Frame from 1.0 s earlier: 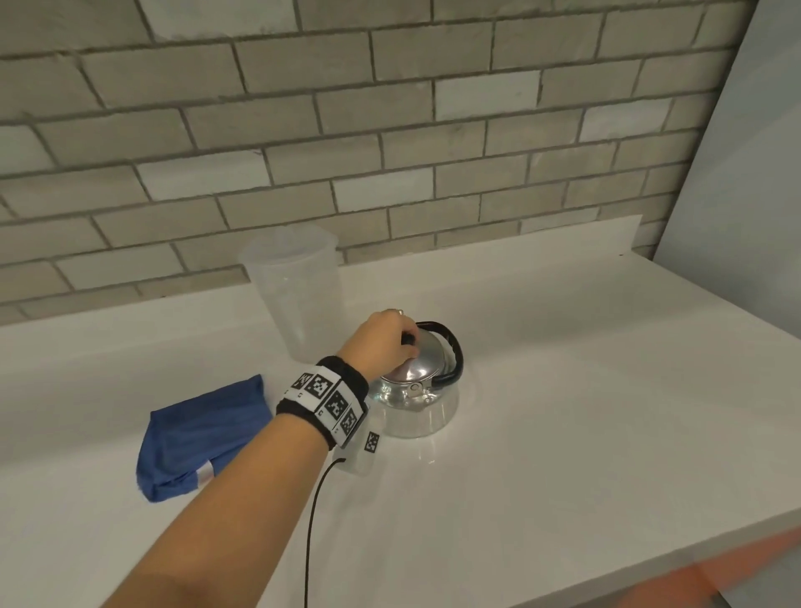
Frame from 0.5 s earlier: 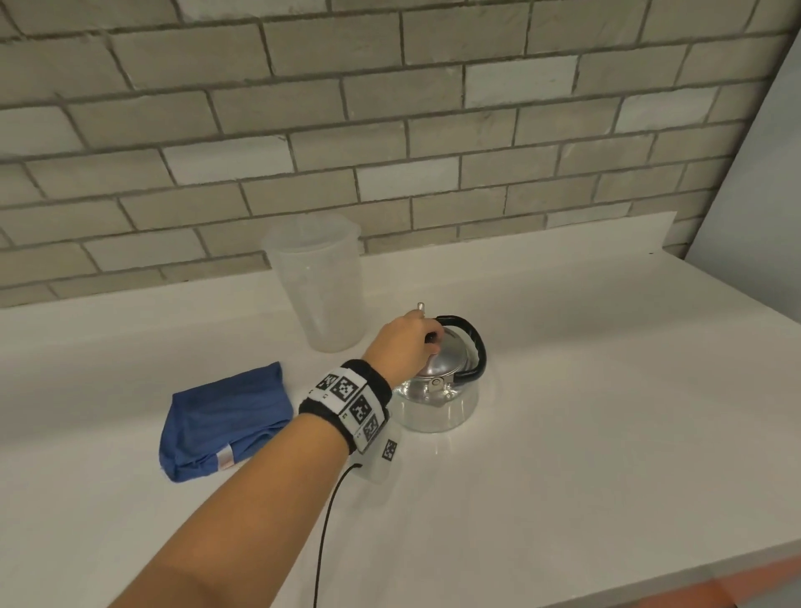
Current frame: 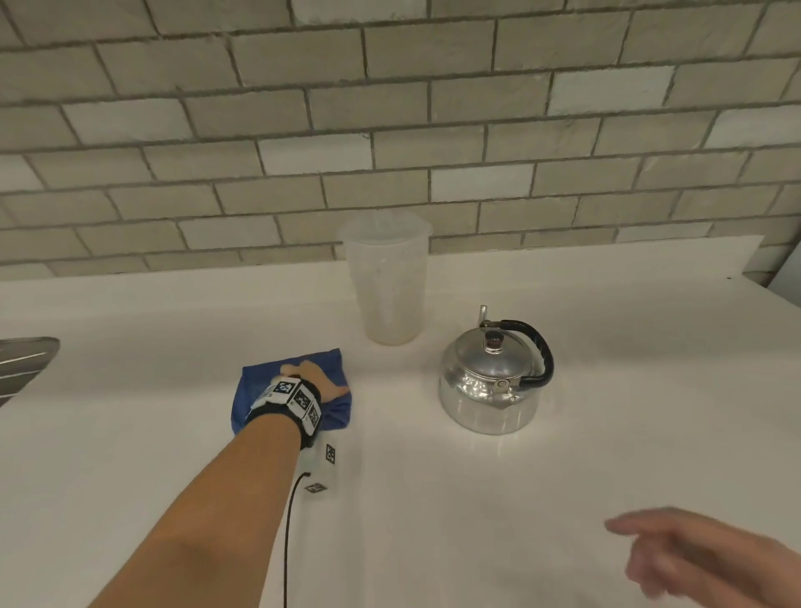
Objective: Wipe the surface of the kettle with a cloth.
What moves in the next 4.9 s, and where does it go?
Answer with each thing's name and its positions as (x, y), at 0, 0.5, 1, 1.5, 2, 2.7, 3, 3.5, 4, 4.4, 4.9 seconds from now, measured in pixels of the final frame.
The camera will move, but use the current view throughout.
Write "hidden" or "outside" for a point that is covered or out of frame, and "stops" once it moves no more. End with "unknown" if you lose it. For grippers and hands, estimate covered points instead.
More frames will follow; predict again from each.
steel kettle with black handle: (491, 386) (491, 386) (502, 389) (479, 381) (449, 401) (437, 399) (440, 378) (420, 388) (414, 388) (415, 393) (437, 393)
blue cloth: (329, 380) (368, 363) (461, 375) (436, 378) (394, 378) (382, 419) (393, 416) (388, 420) (374, 436) (377, 419) (375, 452)

